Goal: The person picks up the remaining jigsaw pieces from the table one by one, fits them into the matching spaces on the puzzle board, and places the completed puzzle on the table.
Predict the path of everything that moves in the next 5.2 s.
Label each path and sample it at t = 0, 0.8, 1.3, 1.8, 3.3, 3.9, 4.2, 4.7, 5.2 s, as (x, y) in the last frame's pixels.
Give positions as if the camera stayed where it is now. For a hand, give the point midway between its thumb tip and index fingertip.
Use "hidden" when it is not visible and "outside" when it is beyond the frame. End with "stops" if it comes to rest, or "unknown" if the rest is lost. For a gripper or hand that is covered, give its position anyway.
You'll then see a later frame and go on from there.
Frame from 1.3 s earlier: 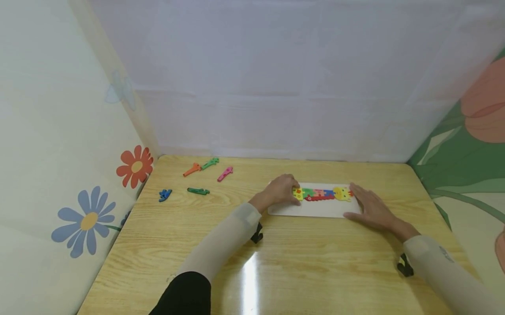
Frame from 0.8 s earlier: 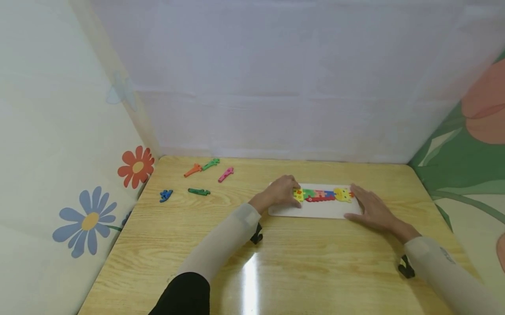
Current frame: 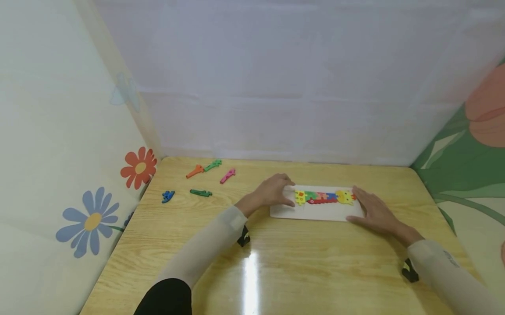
left hand: (286, 195) (269, 193) (257, 192) (242, 192) (200, 186) (186, 189) (179, 191) (170, 193) (167, 195)

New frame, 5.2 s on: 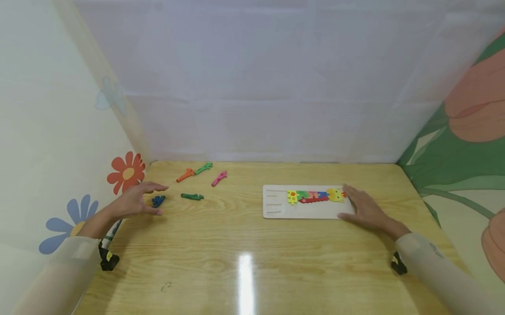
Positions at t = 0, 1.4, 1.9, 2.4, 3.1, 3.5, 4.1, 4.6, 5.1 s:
blue jigsaw piece: (159, 200) (159, 200) (159, 201) (159, 201) (161, 200) (164, 199) (172, 197) (180, 196) (187, 195)
left hand: (157, 200) (152, 200) (152, 201) (152, 201) (153, 202) (155, 201) (163, 198) (170, 197) (177, 197)

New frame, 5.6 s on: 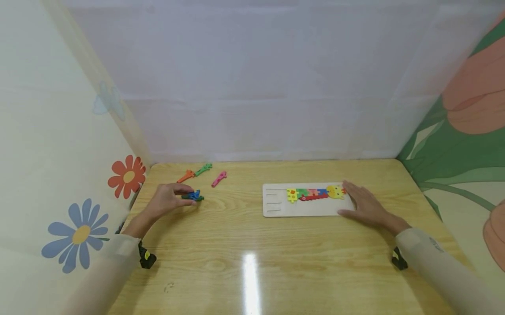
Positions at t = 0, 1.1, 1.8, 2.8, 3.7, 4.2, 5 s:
blue jigsaw piece: (195, 195) (219, 196) (234, 195) (256, 194) (274, 198) (282, 199) (291, 203)
left hand: (187, 198) (211, 199) (225, 197) (248, 197) (266, 202) (275, 204) (285, 208)

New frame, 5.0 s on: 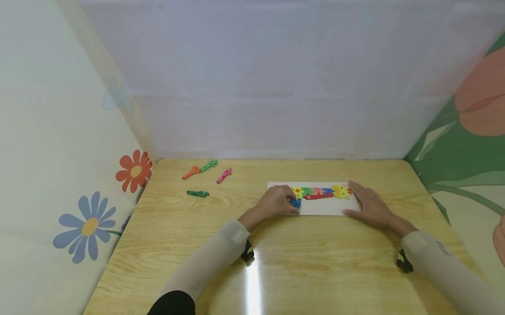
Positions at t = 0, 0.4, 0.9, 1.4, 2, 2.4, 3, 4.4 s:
left hand: (289, 207) (291, 207) (292, 206) (292, 207) (290, 208) (289, 209) (289, 208) (276, 194)

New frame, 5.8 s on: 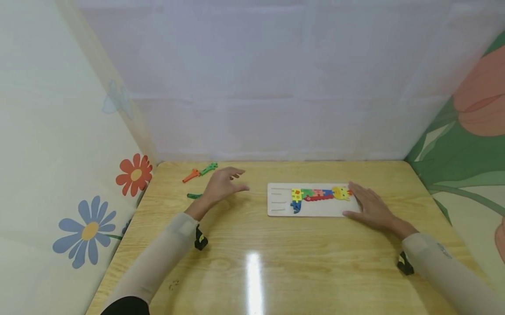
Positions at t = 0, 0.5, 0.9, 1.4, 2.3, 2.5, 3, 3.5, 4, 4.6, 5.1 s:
long pink jigsaw piece: (225, 177) (225, 177) (225, 177) (225, 177) (226, 176) (226, 176) (226, 177) (227, 177) (227, 177) (232, 175) (242, 176)
left hand: (238, 180) (223, 176) (219, 176) (220, 176) (220, 176) (220, 176) (220, 178) (220, 178) (219, 178) (225, 176) (234, 178)

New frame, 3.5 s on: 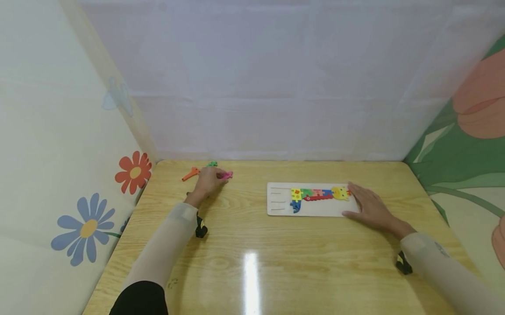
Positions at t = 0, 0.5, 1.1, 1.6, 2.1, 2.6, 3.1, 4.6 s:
long pink jigsaw piece: (226, 176) (227, 176) (232, 174) (242, 175) (254, 177) (263, 179) (269, 180) (284, 187)
left hand: (220, 177) (219, 177) (224, 175) (234, 177) (245, 178) (255, 179) (261, 181) (275, 187)

